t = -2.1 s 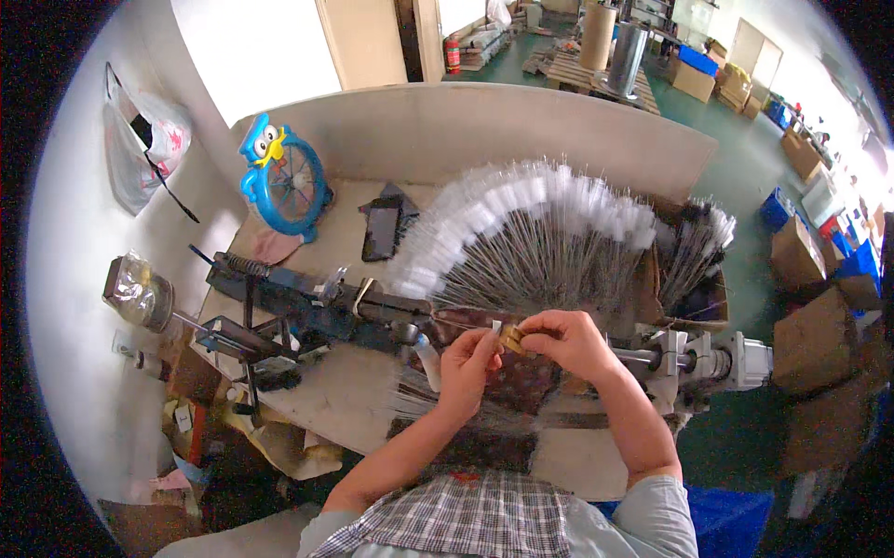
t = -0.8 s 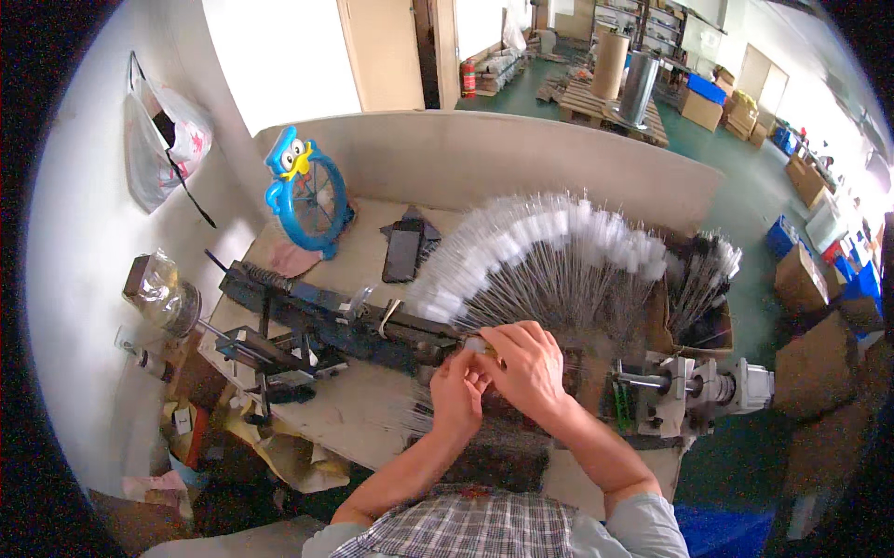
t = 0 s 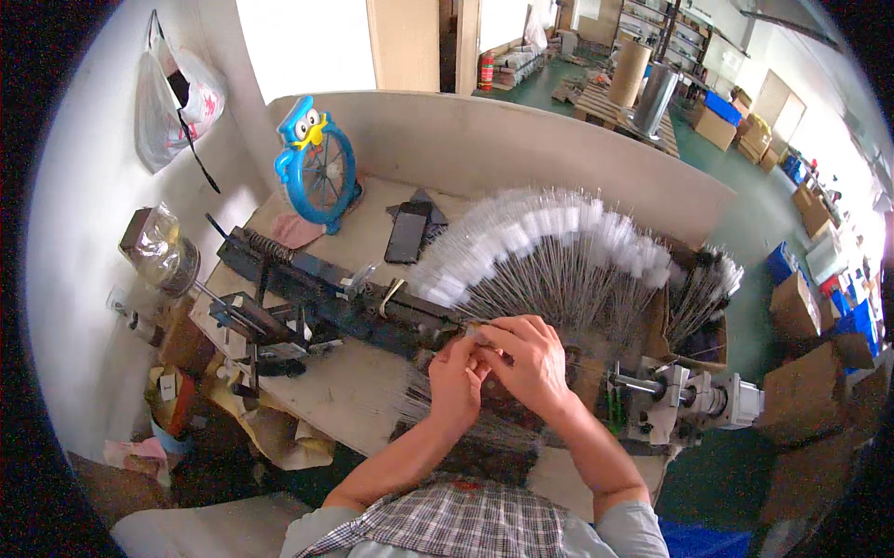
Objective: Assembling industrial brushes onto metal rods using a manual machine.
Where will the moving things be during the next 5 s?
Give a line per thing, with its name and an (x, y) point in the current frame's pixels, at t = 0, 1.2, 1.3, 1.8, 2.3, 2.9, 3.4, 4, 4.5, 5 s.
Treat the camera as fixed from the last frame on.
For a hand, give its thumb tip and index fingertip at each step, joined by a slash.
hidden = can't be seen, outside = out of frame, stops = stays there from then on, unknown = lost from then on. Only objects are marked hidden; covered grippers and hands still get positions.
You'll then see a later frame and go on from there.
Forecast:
white clamp lever handle: (462, 373) (462, 373) (462, 373) (462, 373) (462, 373) (462, 373) (462, 373) (424, 341) (397, 339) (397, 339)
metal wire brush rod: hidden hidden hidden (504, 343) (517, 349) (548, 360) (548, 360) (548, 360) (582, 382) hidden
tuft of white bristles: (476, 333) (478, 335) (477, 336) (482, 334) (498, 337) (505, 346) (505, 346) (505, 346) hidden hidden
left hand: (472, 340)/(477, 340) (463, 338)/(473, 336) (464, 339)/(472, 337) (476, 340)/(477, 337) (437, 344)/(466, 338) (231, 371)/(242, 376) (292, 384)/(303, 378) (402, 319)/(429, 332) (574, 401)/(577, 391) (560, 316)/(561, 309)
right hand: (488, 353)/(485, 330) (486, 350)/(483, 330) (482, 351)/(480, 329) (512, 353)/(518, 336) (528, 362)/(530, 347) (532, 433)/(534, 428) (549, 427)/(552, 421) (566, 429)/(561, 419) (574, 432)/(566, 420) (565, 436)/(566, 420)

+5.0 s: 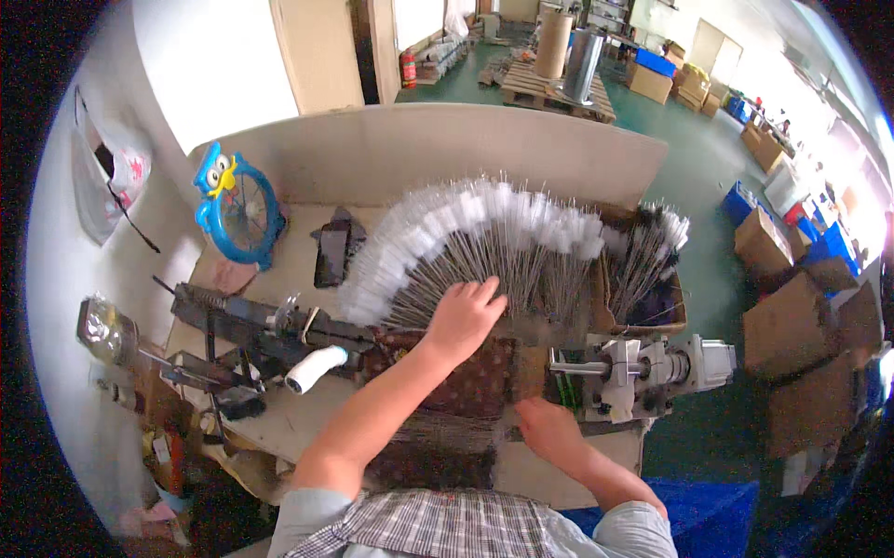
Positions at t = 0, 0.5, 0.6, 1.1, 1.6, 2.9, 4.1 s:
small yellow bristle holder: (408, 361) (408, 361) (408, 361) (408, 361) (408, 361) hidden (453, 350)
white clamp lever handle: (316, 368) (316, 368) (316, 368) (316, 368) (316, 368) (379, 382) (375, 375)
metal wire brush rod: hidden hidden (557, 345) (488, 293) (481, 355) (448, 352) (448, 352)
left hand: (489, 309)/(489, 301) (426, 412)/(430, 399) (419, 421)/(422, 411) (416, 426)/(417, 416) (410, 416)/(408, 409) (387, 386)/(376, 378) (423, 359)/(434, 362)
right hand: (525, 427)/(522, 411) (580, 413)/(575, 400) (607, 387)/(602, 373) (547, 362)/(544, 352) (397, 356)/(398, 351) (414, 378)/(407, 367) (469, 353)/(471, 338)

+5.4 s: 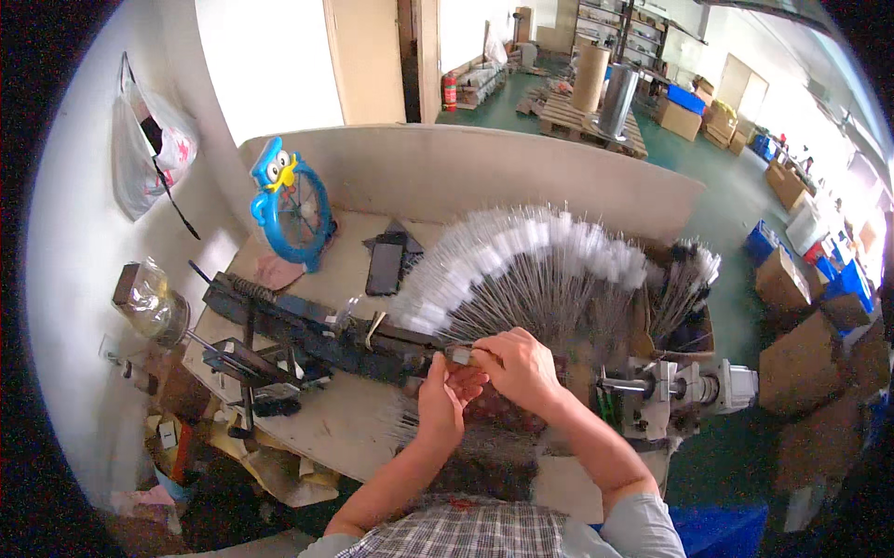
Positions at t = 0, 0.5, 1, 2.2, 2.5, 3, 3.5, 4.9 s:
metal wire brush rod: hidden hidden hidden hidden (492, 359) (495, 364) (535, 368) (535, 368)
tuft of white bristles: (460, 354) (465, 353) (455, 356) (460, 357) (465, 358) (478, 356) (489, 360) (489, 360)
left hand: (437, 355)/(466, 361) (453, 362)/(455, 363) (456, 362)/(461, 365) (458, 361)/(461, 355) (437, 355)/(458, 352) (428, 362)/(459, 355) (259, 414)/(272, 417) (473, 414)/(494, 436)
right hand: (476, 358)/(479, 349) (474, 370)/(467, 351) (470, 371)/(464, 355) (480, 370)/(472, 351) (486, 367)/(488, 347) (508, 377)/(509, 364) (547, 437)/(548, 430) (642, 381)/(639, 363)

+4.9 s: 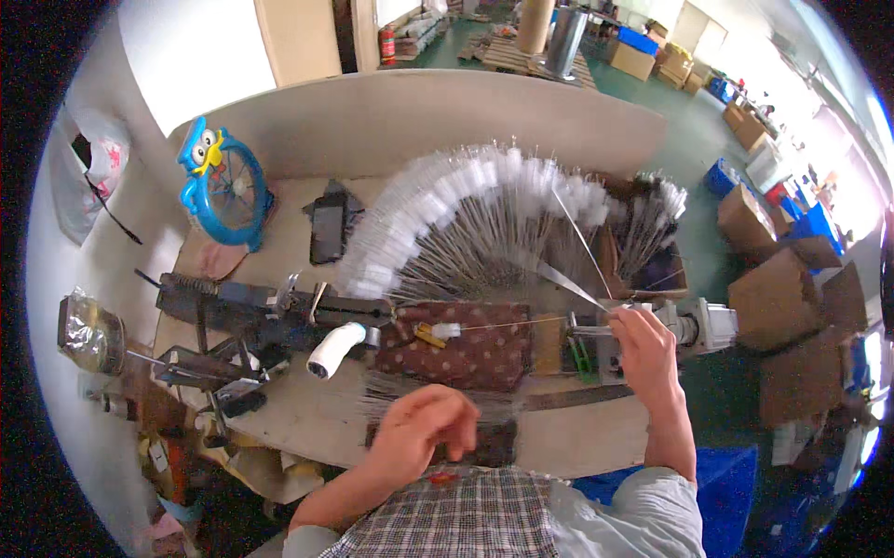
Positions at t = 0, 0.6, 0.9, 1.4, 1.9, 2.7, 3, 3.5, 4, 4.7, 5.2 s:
small yellow bristle holder: (429, 335) (429, 335) (429, 335) (429, 335) (429, 335) (442, 343) (441, 353) (471, 315) (487, 343) (421, 326) (419, 325)
white clamp lever handle: (334, 349) (334, 349) (334, 349) (334, 349) (407, 363) (392, 357) (392, 357) (392, 357) (392, 357) hidden hidden
metal wire brush rod: (500, 325) (488, 284) hidden hidden hidden hidden hidden hidden hidden hidden hidden
metal wire brush rod: (576, 272) (501, 261) (498, 315) (486, 327) (490, 322) (467, 328) (467, 328) (467, 328) (467, 328) hidden hidden
tuft of white bristles: (446, 331) (438, 269) hidden hidden hidden hidden hidden hidden hidden hidden hidden
tuft of white bristles: hidden hidden hidden hidden hidden hidden (273, 373) (446, 327) (436, 324) (415, 322) (418, 319)
left hand: (436, 388)/(463, 409) (513, 294)/(510, 294) (474, 323)/(477, 304) (334, 357)/(366, 362) (415, 355)/(413, 357) (290, 377)/(299, 380) (272, 380)/(279, 381) (438, 339)/(445, 341) (440, 334)/(448, 333) (406, 323)/(432, 335) (408, 325)/(420, 331)
right hand: (619, 331)/(614, 312) (563, 315)/(560, 303) (501, 333)/(499, 324) (404, 324)/(407, 319) (434, 325)/(429, 312) (449, 352)/(440, 340) (453, 359)/(440, 343) (489, 319)/(486, 304) (506, 342)/(500, 325) (434, 320)/(433, 315) (432, 331)/(427, 311)

